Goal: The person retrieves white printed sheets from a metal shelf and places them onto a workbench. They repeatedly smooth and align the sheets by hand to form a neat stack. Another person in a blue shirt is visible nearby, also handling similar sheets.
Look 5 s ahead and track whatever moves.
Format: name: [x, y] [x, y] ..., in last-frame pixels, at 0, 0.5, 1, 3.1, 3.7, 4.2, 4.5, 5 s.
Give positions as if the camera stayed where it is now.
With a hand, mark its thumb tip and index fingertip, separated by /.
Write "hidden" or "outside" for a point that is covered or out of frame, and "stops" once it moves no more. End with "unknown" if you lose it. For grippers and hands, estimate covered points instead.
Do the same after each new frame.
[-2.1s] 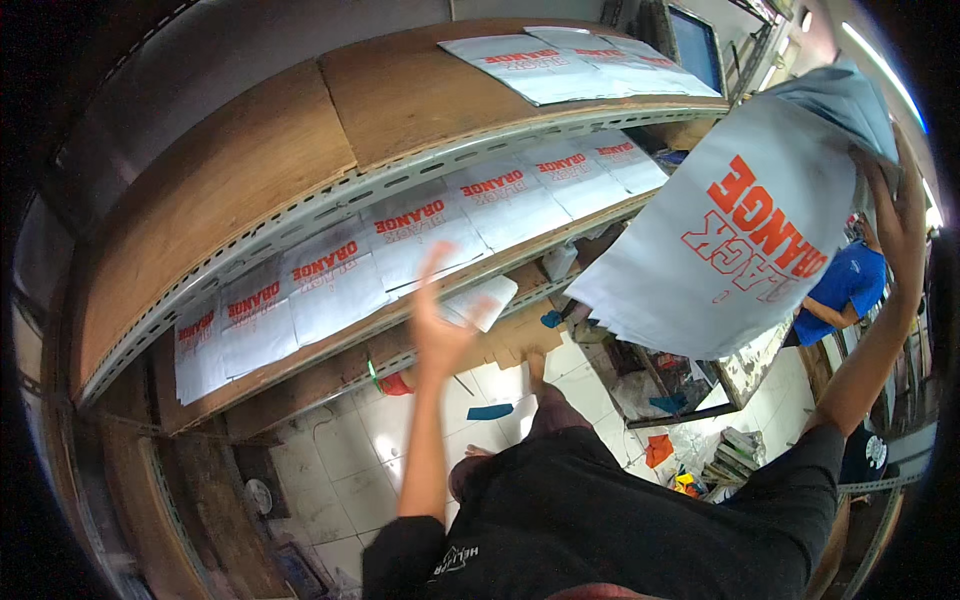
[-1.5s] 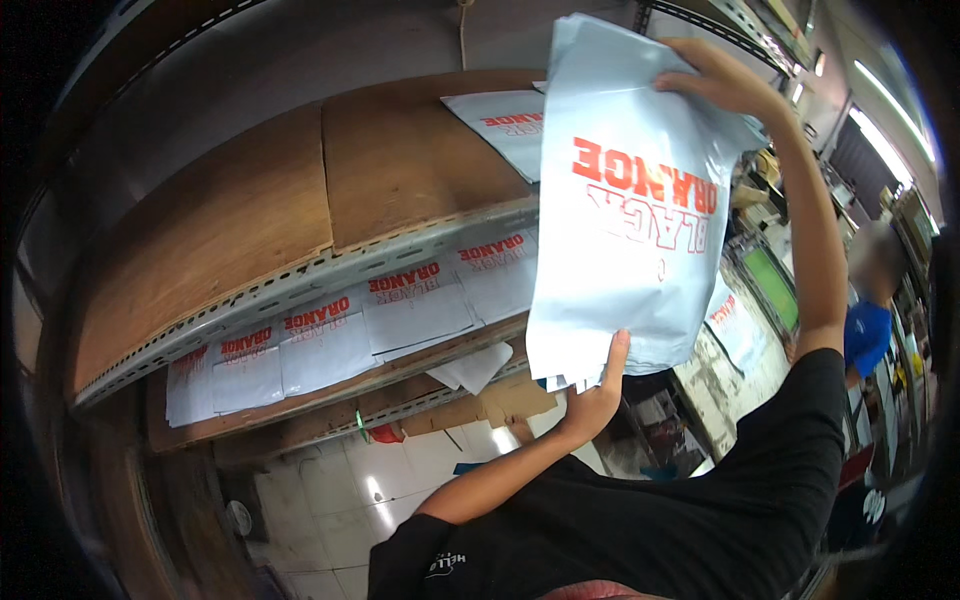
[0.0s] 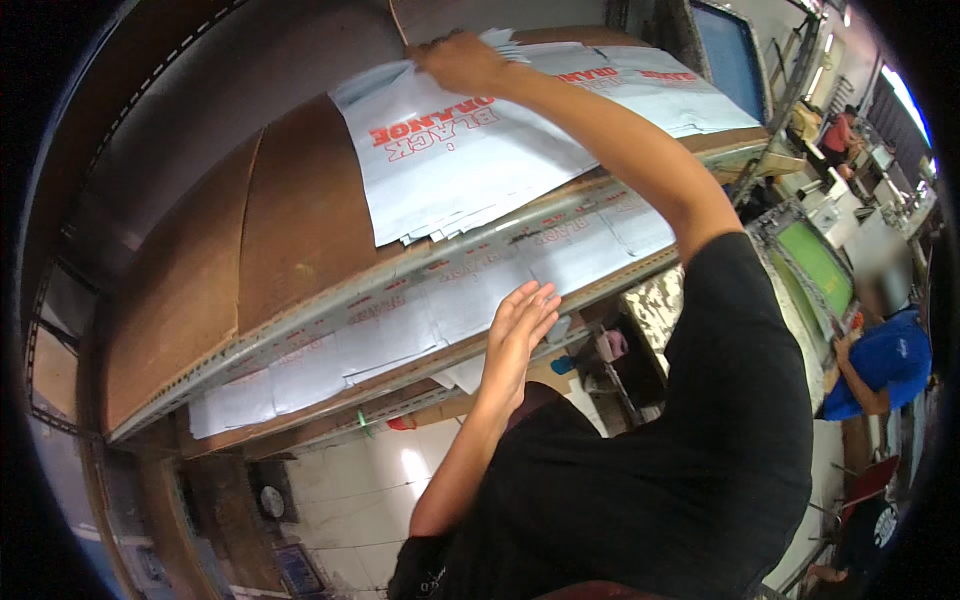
stack of white BLACK ORANGE printed sheets: [458, 150] [797, 225] [635, 98] [808, 170] [704, 87] [656, 107] [647, 101] [718, 201]
left hand: [537, 300]/[531, 283] [720, 324]/[646, 254] [704, 144]/[706, 159] [839, 220]/[796, 168] [720, 96]/[717, 98] [716, 148]/[691, 140] [746, 251]/[731, 185] [685, 388]/[690, 333]

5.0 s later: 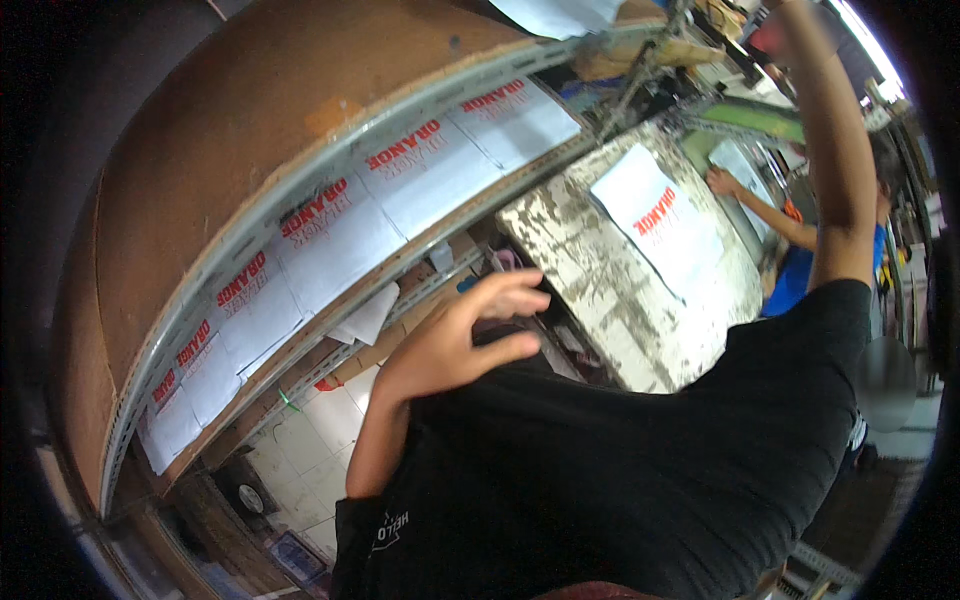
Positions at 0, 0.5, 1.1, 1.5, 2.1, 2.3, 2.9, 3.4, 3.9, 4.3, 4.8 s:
stack of white BLACK ORANGE printed sheets: [586, 92] [699, 321] [641, 352] [679, 335] [686, 340] [705, 352] [713, 360] [757, 335] [650, 367] [650, 360] [661, 350]
left hand: [537, 353]/[540, 275] [631, 326]/[647, 318] [615, 331]/[602, 325] [623, 329]/[612, 323] [648, 316]/[638, 307] [674, 308]/[685, 299] [655, 314]/[619, 290] [684, 349]/[688, 346] [614, 347]/[608, 328] [614, 335]/[601, 319] [619, 324]/[615, 311]

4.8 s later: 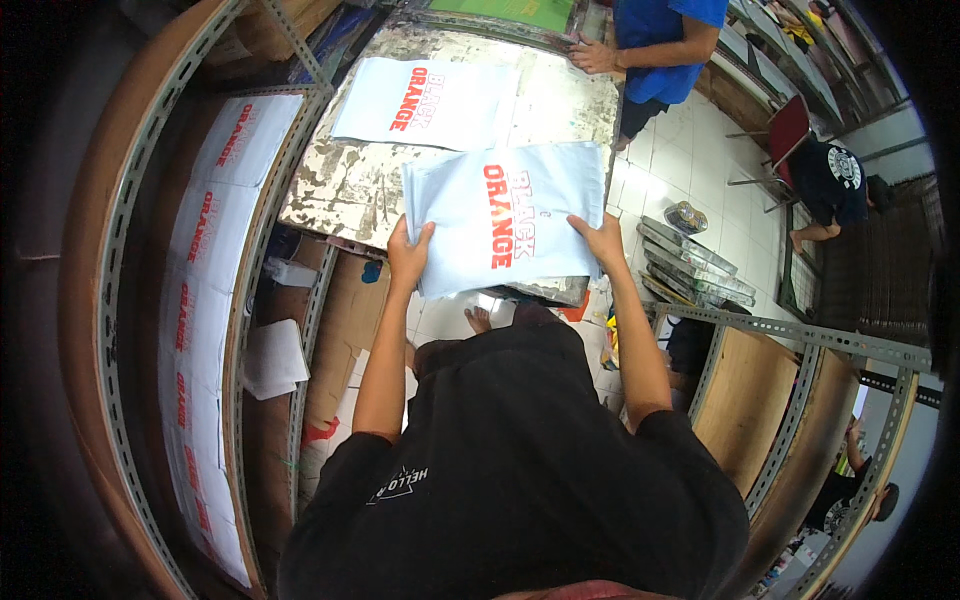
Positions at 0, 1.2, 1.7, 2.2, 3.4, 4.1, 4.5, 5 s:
stack of white BLACK ORANGE printed sheets: [506, 214] [495, 234] [509, 235] [508, 289] [508, 235] [514, 189] [514, 183] [504, 228]
single white BLACK ORANGE printed sheet: hidden [495, 234] [366, 177] [490, 160] hidden hidden hidden hidden
left hand: [430, 224]/[422, 215] [381, 219]/[381, 220] [373, 100]/[374, 81] [380, 103]/[383, 91] [437, 227]/[419, 224] [425, 211]/[418, 202] [429, 198]/[421, 192] [436, 223]/[420, 217]
right hand: [570, 220]/[578, 219] [570, 228]/[579, 229] [567, 225]/[576, 224] [572, 210]/[572, 218] [569, 222]/[576, 223] [585, 206]/[589, 206] [590, 204]/[592, 200] [570, 222]/[596, 201]

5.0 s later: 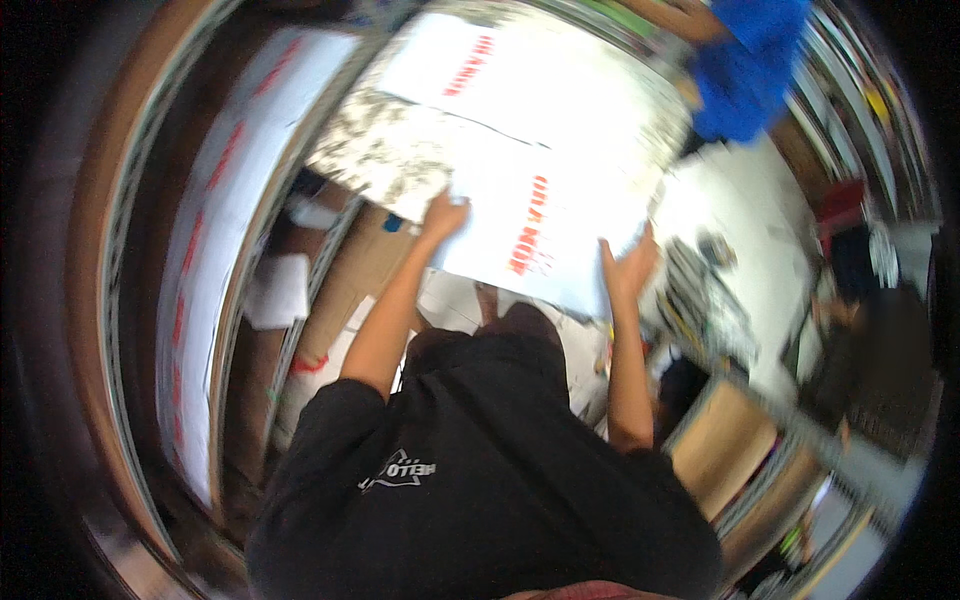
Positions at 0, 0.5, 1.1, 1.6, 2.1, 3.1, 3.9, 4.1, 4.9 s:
stack of white BLACK ORANGE printed sheets: [537, 225] [529, 229] [510, 240] stops
small stack of white printed sheets: [187, 450] [187, 450] [187, 450] [187, 450] [180, 500] [189, 497] [180, 500] [176, 475] [187, 440]
left hand: [470, 201]/[455, 188] [404, 292]/[397, 283] [425, 494]/[427, 490] [257, 494]/[253, 492] [212, 474]/[203, 469] [193, 471]/[192, 471] [176, 471]/[176, 463] [158, 450]/[159, 438] [166, 412]/[173, 407]
right hand: [605, 240]/[637, 226] [524, 273]/[539, 253] [322, 409]/[320, 399] [303, 463]/[301, 453] [260, 481]/[255, 466] [203, 485]/[212, 473] [195, 487]/[193, 478] [183, 467]/[185, 456] [203, 438]/[209, 434]

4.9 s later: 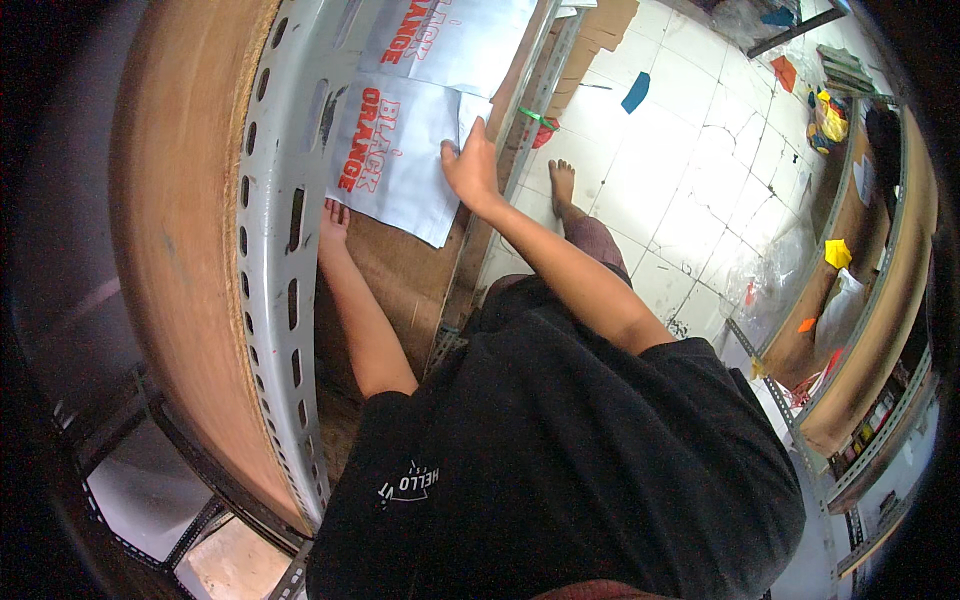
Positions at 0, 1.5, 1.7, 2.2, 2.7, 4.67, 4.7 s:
small stack of white printed sheets: [402, 157] [413, 292] [412, 290] [409, 294] [392, 304] stops
small stack of white printed sheets: [458, 37] [458, 37] [458, 37] [458, 37] [431, 133] [457, 167] [453, 165]
left hand: [314, 188]/[323, 197] [396, 285]/[367, 275] [395, 286]/[364, 279] [384, 295]/[351, 289] [364, 222]/[382, 212] [402, 253]/[450, 249] [397, 247]/[444, 240]
right hand: [450, 143]/[473, 124] [435, 271]/[438, 235] [435, 271]/[437, 234] [429, 236]/[419, 200] [443, 185]/[430, 180] [488, 187]/[493, 170] [485, 186]/[491, 168]

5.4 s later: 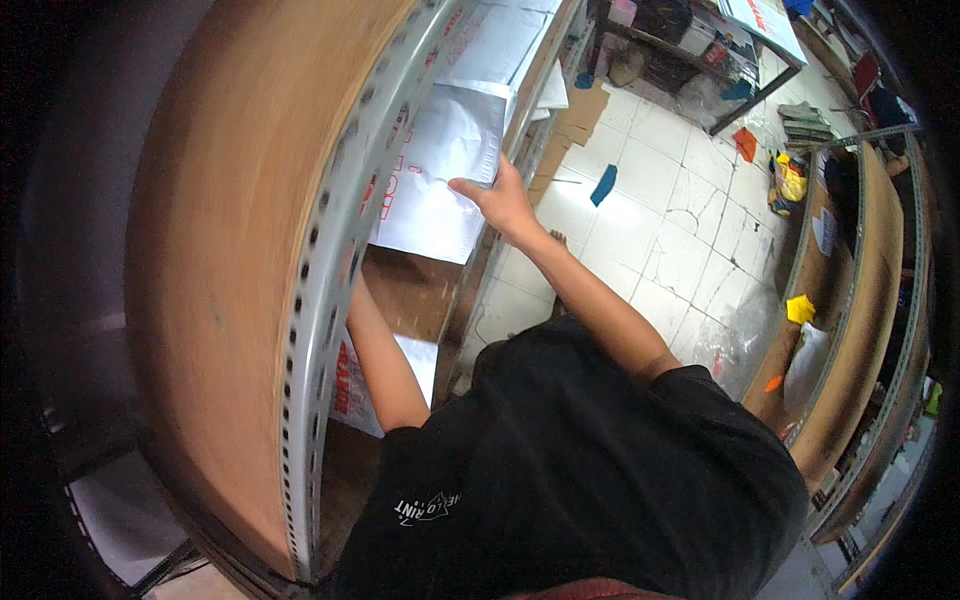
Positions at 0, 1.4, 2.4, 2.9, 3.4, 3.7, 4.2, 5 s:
small stack of white printed sheets: [438, 177] [460, 194] [481, 81] [487, 74] [509, 95] [516, 70] [506, 7] [510, 15]
left hand: [322, 213]/[314, 204] [405, 238]/[407, 230] [404, 104]/[397, 120] [422, 114]/[418, 117] [454, 137]/[454, 137] [421, 95]/[394, 109] [405, 12]/[391, 24] [447, 23]/[446, 32]
right hand: [451, 184]/[466, 156] [498, 193]/[502, 193] [507, 65]/[524, 59] [511, 57]/[537, 45] [544, 93]/[552, 96] [550, 57]/[557, 48] outside [528, 1]/[542, 7]

